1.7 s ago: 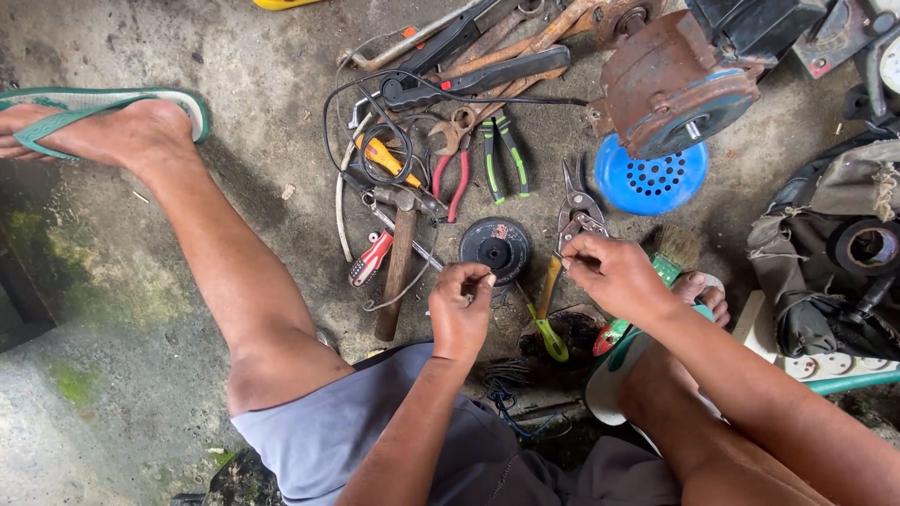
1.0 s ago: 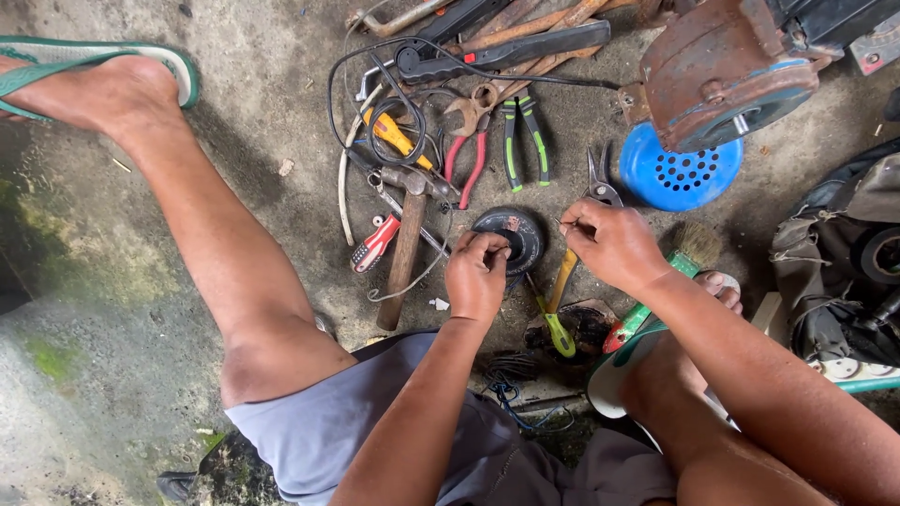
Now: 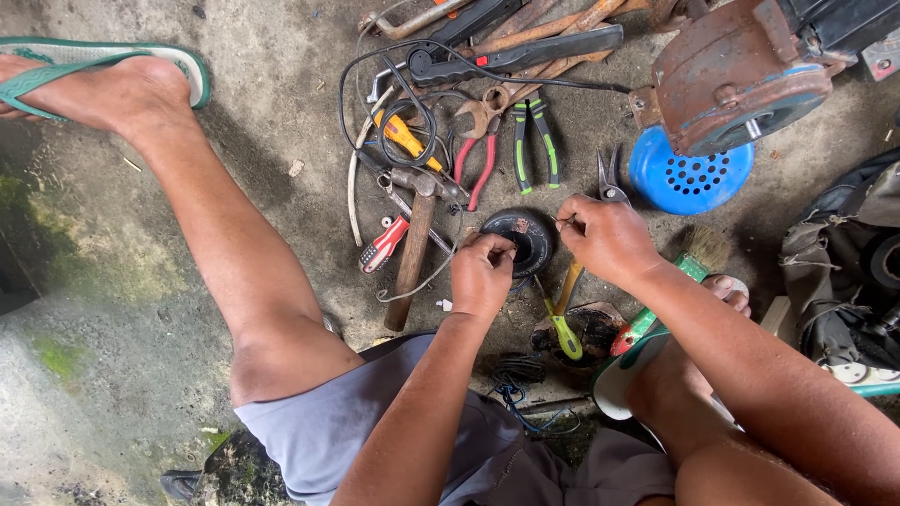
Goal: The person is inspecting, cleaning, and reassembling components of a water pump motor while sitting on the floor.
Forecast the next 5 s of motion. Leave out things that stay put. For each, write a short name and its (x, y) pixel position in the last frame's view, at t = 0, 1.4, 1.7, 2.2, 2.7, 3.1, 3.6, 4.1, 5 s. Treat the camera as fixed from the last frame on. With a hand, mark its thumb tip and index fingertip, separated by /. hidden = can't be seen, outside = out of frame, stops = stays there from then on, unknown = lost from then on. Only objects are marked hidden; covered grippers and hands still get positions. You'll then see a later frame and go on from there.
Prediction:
thin bent gray wire: (426, 281) (426, 281) (426, 281) (426, 281) (426, 281) (426, 281) (426, 281) (426, 281) (325, 268)
left hand: (509, 255)/(511, 252) (510, 251)/(511, 248) (512, 253)/(511, 251) (514, 251)/(513, 247) (511, 257)/(509, 253) (506, 254)/(509, 248) (506, 251)/(509, 247) (506, 249)/(510, 246) (400, 240)/(400, 230)
right hand: (568, 233)/(566, 225) (566, 223)/(565, 217) (566, 223)/(566, 216) (565, 220)/(566, 213) (560, 231)/(560, 219) (538, 253)/(532, 238) (529, 246)/(523, 243) (531, 248)/(525, 250) (524, 253)/(520, 243)

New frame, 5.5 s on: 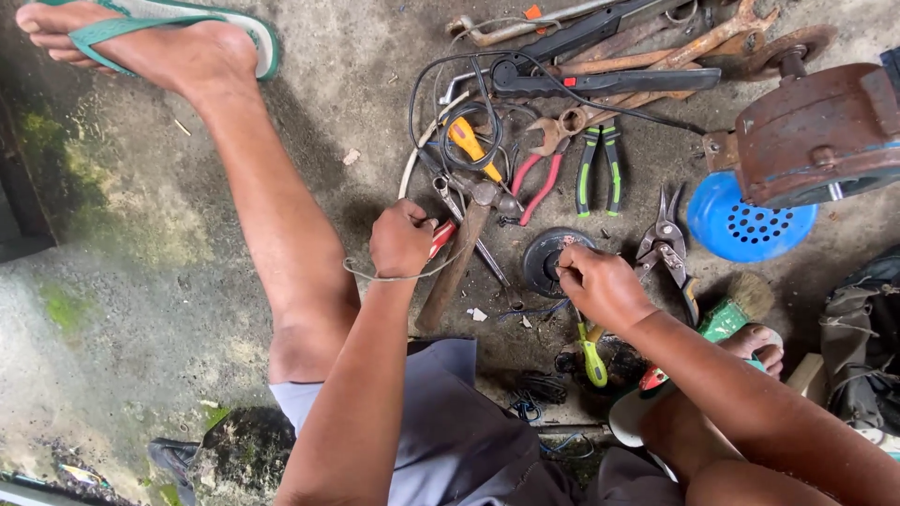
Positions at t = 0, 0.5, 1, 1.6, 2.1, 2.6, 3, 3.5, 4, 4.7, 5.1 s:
black plastic motor fan disc: (560, 261) (560, 261) (560, 261) (560, 261) (557, 257) (556, 262) (630, 259) (718, 271) (734, 284) (770, 303) (717, 295)
small metal screw: hidden hidden (610, 226) (621, 220) (606, 228) (588, 262) (714, 276) (770, 310) (781, 310) (820, 330) (791, 330)
small silver washer: hidden (420, 211) (550, 266) (558, 260) (558, 262) (605, 268) (657, 275) (781, 303) (805, 316) (802, 326) (801, 331)
thin bent gray wire: (401, 278) (403, 279) (425, 268) stops
left hand: (430, 224)/(422, 220) (422, 218)/(413, 213) (548, 273)/(545, 266) (557, 265)/(551, 261) (556, 267)/(524, 236) (567, 270)/(534, 246) (649, 277)/(623, 238) (761, 308)/(750, 263) (782, 324)/(781, 289) (802, 381)/(804, 307) (770, 350)/(740, 300)
right hand: (567, 271)/(567, 264) (594, 246)/(592, 238) (623, 226)/(622, 215) (640, 227)/(635, 217) (615, 232)/(617, 228) (604, 269)/(601, 261) (722, 292)/(727, 283) (777, 324)/(783, 315) (793, 327)/(799, 315) (817, 335)/(823, 336) (789, 340)/(799, 339)

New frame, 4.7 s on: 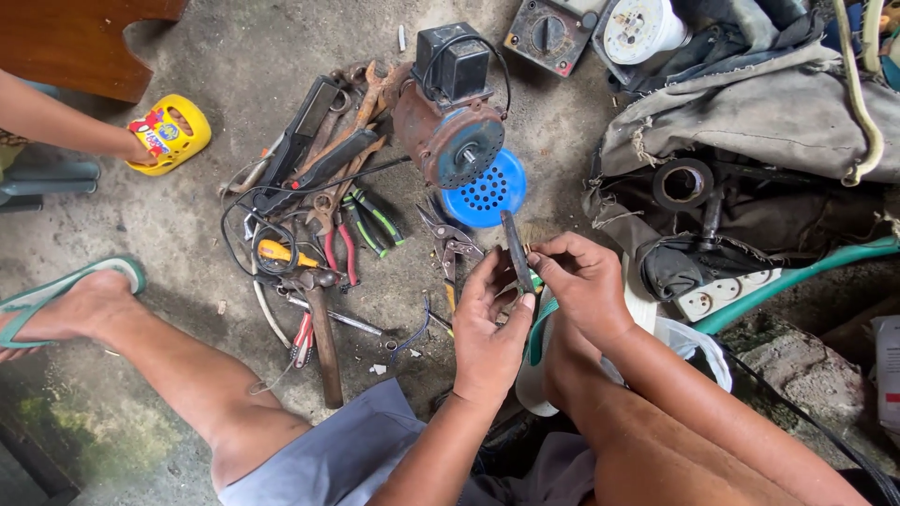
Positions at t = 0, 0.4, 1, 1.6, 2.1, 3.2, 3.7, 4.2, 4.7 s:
black plastic motor fan disc: (516, 253) (490, 268) (470, 297) (473, 297) (474, 294) (459, 302) (460, 305) (460, 298) (462, 297)
small metal screw: (532, 257) (506, 272) hidden hidden hidden hidden hidden hidden (486, 203)
small silver washer: (494, 269) (503, 271) hidden hidden hidden (464, 301) (466, 303) (466, 296) (469, 297)
black electrical tape roll: (682, 184) (682, 184) (682, 184) (682, 184) (682, 184) (684, 197) (759, 191) (752, 185) (743, 179)
left hand: (533, 303)/(499, 253) (509, 293)/(479, 269) (482, 304)/(465, 293) (482, 300)/(469, 295) (484, 296)/(471, 292) (461, 310)/(451, 294) (464, 313)/(451, 296) (461, 306)/(452, 289) (473, 295)/(459, 290)
right hand: (534, 261)/(534, 260) (512, 279)/(512, 275) (496, 312)/(490, 306) (495, 309)/(490, 301) (498, 306)/(492, 299) (702, 209)/(700, 202) (672, 208)/(676, 196) (680, 201)/(678, 199) (500, 204)/(497, 196)

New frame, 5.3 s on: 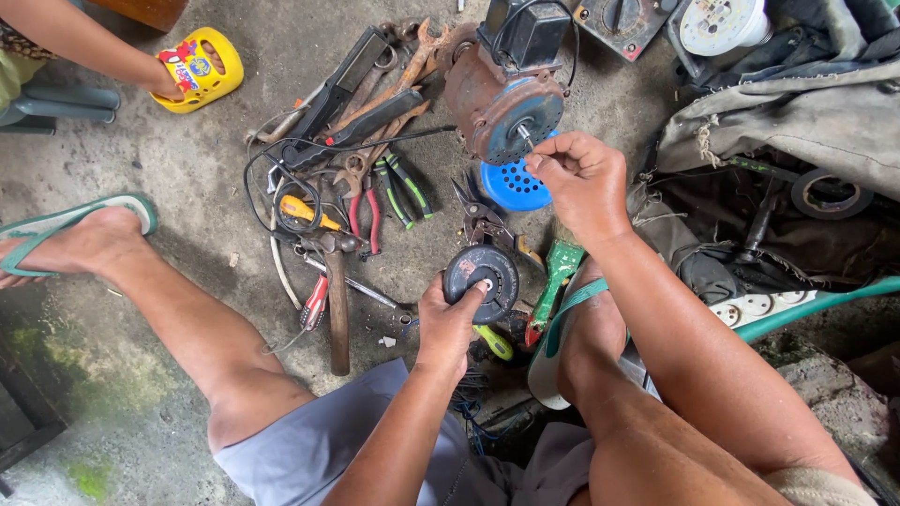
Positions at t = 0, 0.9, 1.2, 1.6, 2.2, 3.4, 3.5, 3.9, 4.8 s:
black plastic motor fan disc: (481, 284) (483, 284) (485, 284) (485, 282) (485, 278) (482, 274) (481, 273) (478, 273) (441, 288)
small metal screw: (530, 145) (529, 142) (530, 142) (531, 144) (529, 141) (532, 147) (525, 183) hidden hidden
left hand: (490, 283)/(476, 276) (495, 284)/(482, 277) (496, 282)/(482, 275) (495, 281)/(481, 273) (496, 279)/(482, 269) (490, 276)/(476, 265) (489, 275)/(475, 264) (482, 277)/(470, 272) (439, 288)/(436, 288)
right hand: (536, 161)/(536, 153) (534, 154)/(534, 153) (536, 150)/(532, 154) (531, 158)/(538, 154) (533, 150)/(535, 155) (537, 164)/(539, 162) (530, 193)/(527, 191) (497, 284)/(491, 273) (455, 289)/(445, 283)

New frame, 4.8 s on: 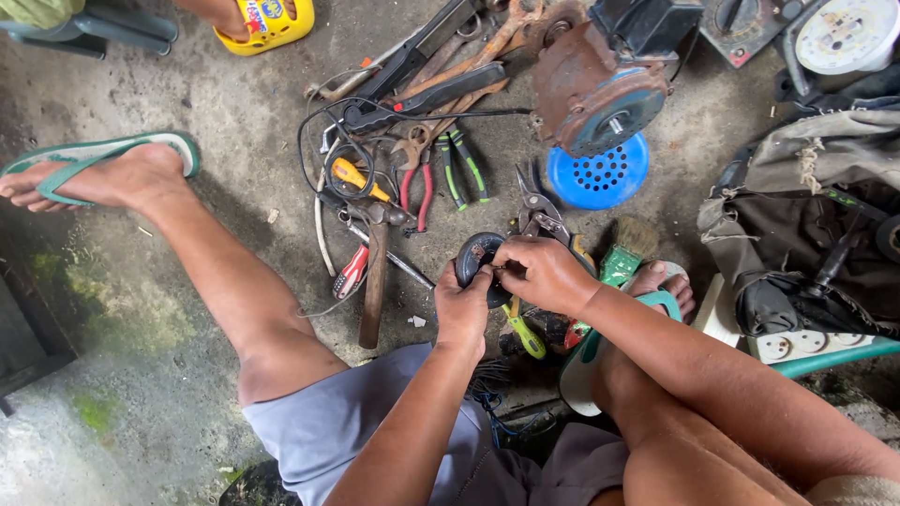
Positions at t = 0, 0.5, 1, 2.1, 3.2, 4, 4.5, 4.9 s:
black plastic motor fan disc: (485, 267) (456, 262) (456, 259) (456, 259) (456, 259) (478, 262) (502, 255) (522, 246)
small metal screw: hidden (504, 256) (503, 257) (503, 251) (495, 276) (505, 269) (512, 262) (532, 249)
small silver washer: hidden (503, 260) (501, 264) (495, 268) (492, 279) (507, 271) (513, 265) (532, 251)
left hand: (485, 267)/(481, 266) (479, 280)/(435, 238) (501, 269)/(499, 260) (491, 271)/(489, 265) (492, 277)/(498, 284) (472, 271)/(446, 266) (492, 269)/(471, 260) (513, 269)/(508, 250)
right hand: (504, 270)/(496, 262) (510, 257)/(510, 252) (511, 261)/(512, 254) (513, 255)/(508, 245) (502, 280)/(502, 273) (512, 274)/(510, 266) (521, 265)/(518, 259) (540, 258)/(540, 249)

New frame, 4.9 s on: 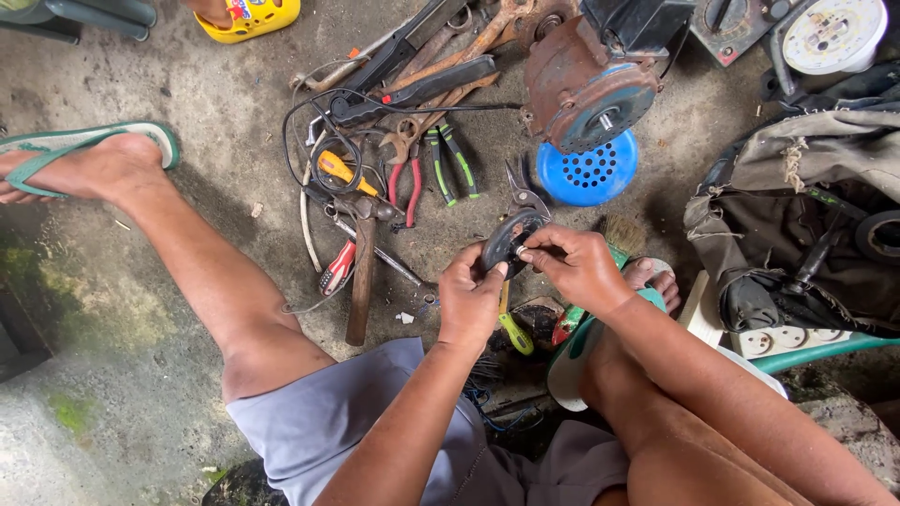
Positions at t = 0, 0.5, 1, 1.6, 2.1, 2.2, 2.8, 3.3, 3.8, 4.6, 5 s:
black plastic motor fan disc: (510, 246) (572, 261) (590, 269) (613, 182) (623, 123) (620, 124) (624, 116) stops
small metal screw: (520, 249) hidden hidden (614, 195) (620, 150) (615, 156) (614, 149) (613, 146) (610, 141) (616, 134) (614, 133)
left hand: (501, 270)/(496, 251) (558, 309)/(578, 279) (580, 309)/(606, 296) (578, 212)/(592, 183) (580, 150)/(583, 120) (579, 149)/(580, 118) (588, 139)/(579, 111) (596, 135)/(575, 113) stops
right hand: (527, 258)/(527, 249) (574, 267)/(577, 255) (582, 280)/(593, 260) (616, 201)/(622, 197) (621, 161)/(628, 154) (619, 164)/(627, 157) (617, 154)/(626, 147) (617, 150)/(627, 143) (614, 147)/(621, 140) (615, 135)/(621, 148) (609, 142)/(616, 150)

